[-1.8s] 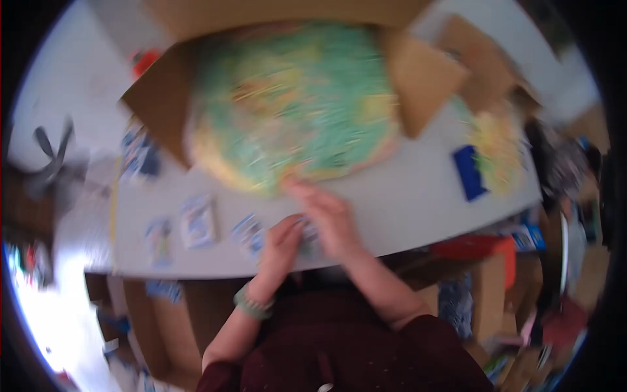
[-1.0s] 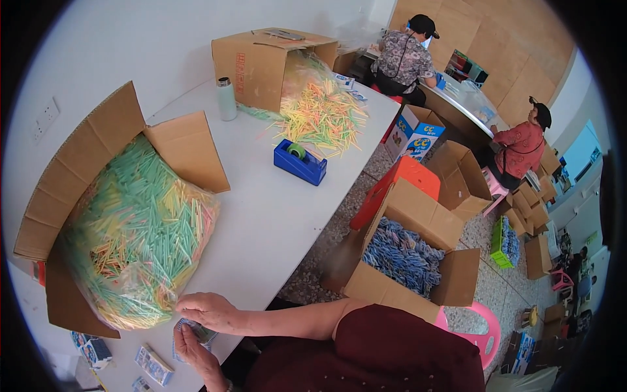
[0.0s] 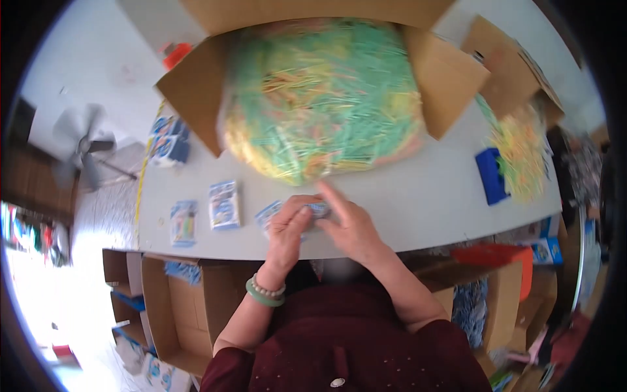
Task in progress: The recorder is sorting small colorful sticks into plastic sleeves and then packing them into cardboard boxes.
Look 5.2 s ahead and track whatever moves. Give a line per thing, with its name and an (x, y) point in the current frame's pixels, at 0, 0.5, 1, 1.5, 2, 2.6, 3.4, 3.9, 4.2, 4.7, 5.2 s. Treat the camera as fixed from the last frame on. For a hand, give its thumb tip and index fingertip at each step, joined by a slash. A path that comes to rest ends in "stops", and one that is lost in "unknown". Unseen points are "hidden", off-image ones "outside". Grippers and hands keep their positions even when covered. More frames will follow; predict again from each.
blue and white plastic sleeve: (315, 211) (313, 206) (232, 233) (197, 220) (189, 222) stops
blue and white plastic sleeve: (270, 218) (270, 218) (268, 224) (289, 226) (288, 212) (315, 201) (308, 181) (310, 190) (309, 194) (300, 196) (305, 198)
left hand: (299, 207)/(310, 204) (307, 217)/(302, 201) (225, 226)/(228, 226) (182, 215)/(188, 208) (194, 209)/(188, 201) (305, 207)/(300, 207) (291, 186)/(291, 183) (296, 196)/(298, 191) (294, 202)/(296, 197) stops
right hand: (320, 223)/(321, 193) (323, 217)/(318, 208) (271, 255)/(272, 245) (302, 227)/(305, 221) (295, 222)/(289, 219) (320, 119)/(313, 114) (317, 115)/(302, 105) (304, 115)/(289, 95) (304, 108)/(301, 101) (306, 96)/(305, 90) (301, 105)/(300, 97)

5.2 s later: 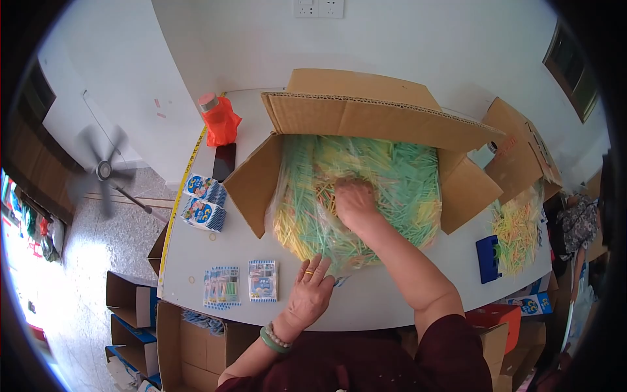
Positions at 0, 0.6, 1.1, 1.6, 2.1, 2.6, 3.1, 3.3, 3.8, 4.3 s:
blue and white plastic sleeve: (340, 281) (336, 282) (333, 283) (355, 300) (325, 289) (320, 297) (325, 296) (327, 299) (331, 286) (342, 302)
bunch of colorful sticks: hidden (356, 173) (376, 171) (356, 240) (339, 287) (337, 285) (362, 281) (368, 247) (366, 234) (347, 274)
left hand: (328, 285)/(329, 282) (321, 283)/(323, 277) (323, 287)/(325, 283) (342, 300)/(343, 296) (321, 290)/(322, 280) (311, 288)/(318, 287) (321, 294)/(318, 297) (323, 295)/(320, 297) (327, 285)/(325, 287) (340, 297)/(335, 302)
right hand: (343, 195)/(342, 185) (345, 177)/(349, 171) (369, 157)/(365, 160) (318, 290)/(318, 283) (326, 285)/(325, 279) (336, 287)/(335, 283) (359, 270)/(357, 266) (362, 228)/(360, 221) (370, 207)/(364, 203) (349, 261)/(343, 257)

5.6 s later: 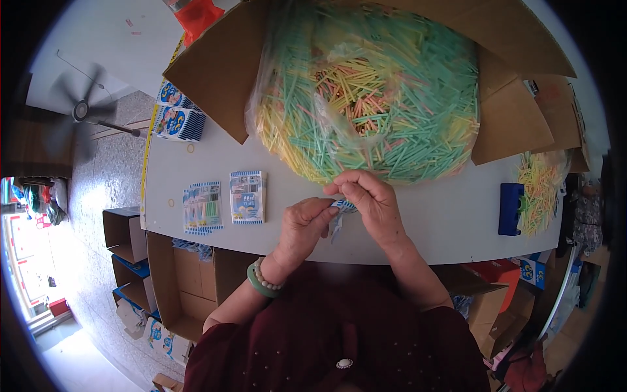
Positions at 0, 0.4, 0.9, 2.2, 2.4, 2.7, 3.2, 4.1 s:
blue and white plastic sleeve: (339, 216) (327, 216) (330, 212) (205, 204) stops
bunch of colorful sticks: (343, 203) (330, 214) (332, 209) (211, 206) stops
bunch of mostly yellow sticks: hidden hidden hidden hidden hidden hidden (383, 56) (322, 205)
left hand: (334, 213)/(337, 209) (320, 210)/(331, 205) (328, 217)/(331, 195) (260, 198)/(254, 184) (286, 202)/(283, 187) (285, 204)/(283, 188) (291, 200)/(287, 183) (311, 208)/(314, 194)
right hand: (345, 185)/(336, 182) (348, 217)/(342, 201) (350, 208)/(348, 204) (368, 77)/(365, 69) (358, 73)/(356, 65) (371, 76)/(369, 70) (367, 59)/(370, 62) (311, 207)/(310, 193)

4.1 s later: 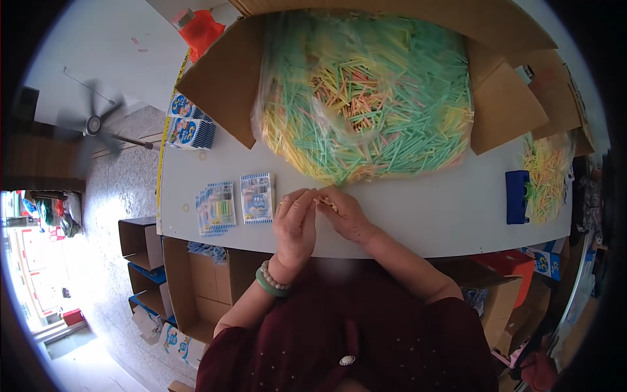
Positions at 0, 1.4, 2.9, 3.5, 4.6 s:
blue and white plastic sleeve: (258, 198) (258, 198) (254, 201) (335, 212) (317, 214)
bunch of mostly yellow sticks: (328, 204) (355, 168) hidden (358, 193) (354, 200)
left hand: (316, 207)/(318, 192) (294, 214)/(293, 206) (245, 193)/(241, 190) (324, 191)/(334, 188) (322, 215)/(311, 222)
right hand: (318, 207)/(316, 194) (330, 167)/(329, 159) (323, 215)/(321, 212) (361, 170)/(355, 166) (343, 201)/(340, 200)

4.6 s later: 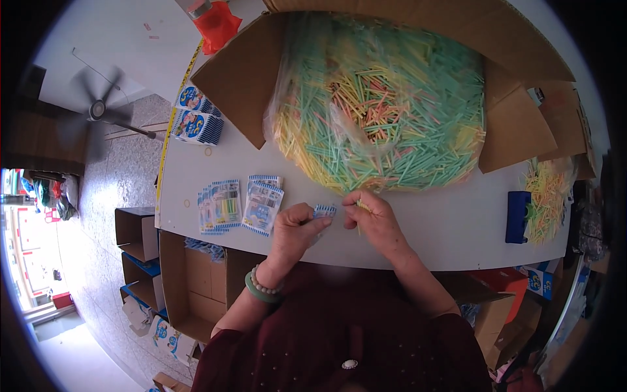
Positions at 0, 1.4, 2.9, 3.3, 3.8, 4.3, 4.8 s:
blue and white plastic sleeve: (322, 220) (338, 216) (267, 241) (216, 209) stops
bunch of mostly yellow sticks: (362, 209) (360, 203) (278, 239) (252, 228) (222, 215) stops
bunch of pale yellow and green sticks: hidden hidden hidden hidden hidden (397, 50) (331, 205)
left hand: (328, 221)/(316, 227) (337, 223)/(337, 221) (273, 218)/(272, 214) (224, 191)/(214, 178) (288, 208)/(288, 197) (295, 207)/(295, 196) (325, 212)/(315, 182)
right hand: (350, 208)/(347, 207) (364, 187)/(361, 192) (288, 239)/(289, 232) (348, 118)/(358, 107) (367, 94)/(370, 82) (383, 60)/(383, 53) (320, 207)/(316, 196)

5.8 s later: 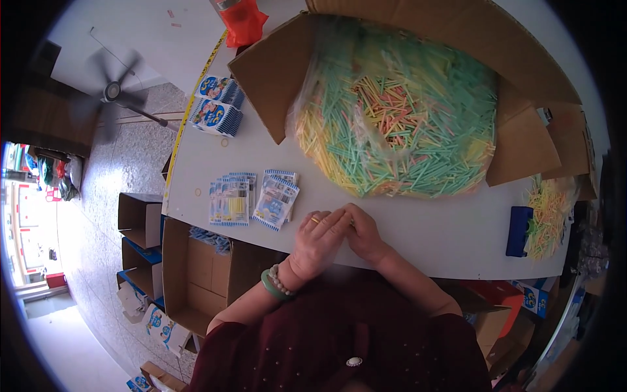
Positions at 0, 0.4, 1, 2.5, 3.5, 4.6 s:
blue and white plastic sleeve: (275, 202) (275, 202) (275, 202) (276, 194) (333, 219) (351, 232)
bunch of pale yellow and green sticks: (345, 227) (344, 235) hidden (330, 212) hidden (368, 206)
left hand: (339, 228)/(347, 215) (308, 227)/(311, 219) (344, 231)/(354, 219) (260, 188)/(258, 190) (333, 222)/(317, 227) (357, 235)/(349, 235)
right hand: (340, 223)/(341, 216) (345, 233)/(343, 230) (343, 230)/(341, 219) (325, 217)/(325, 207) (341, 218)/(341, 213) (389, 189)/(380, 191)

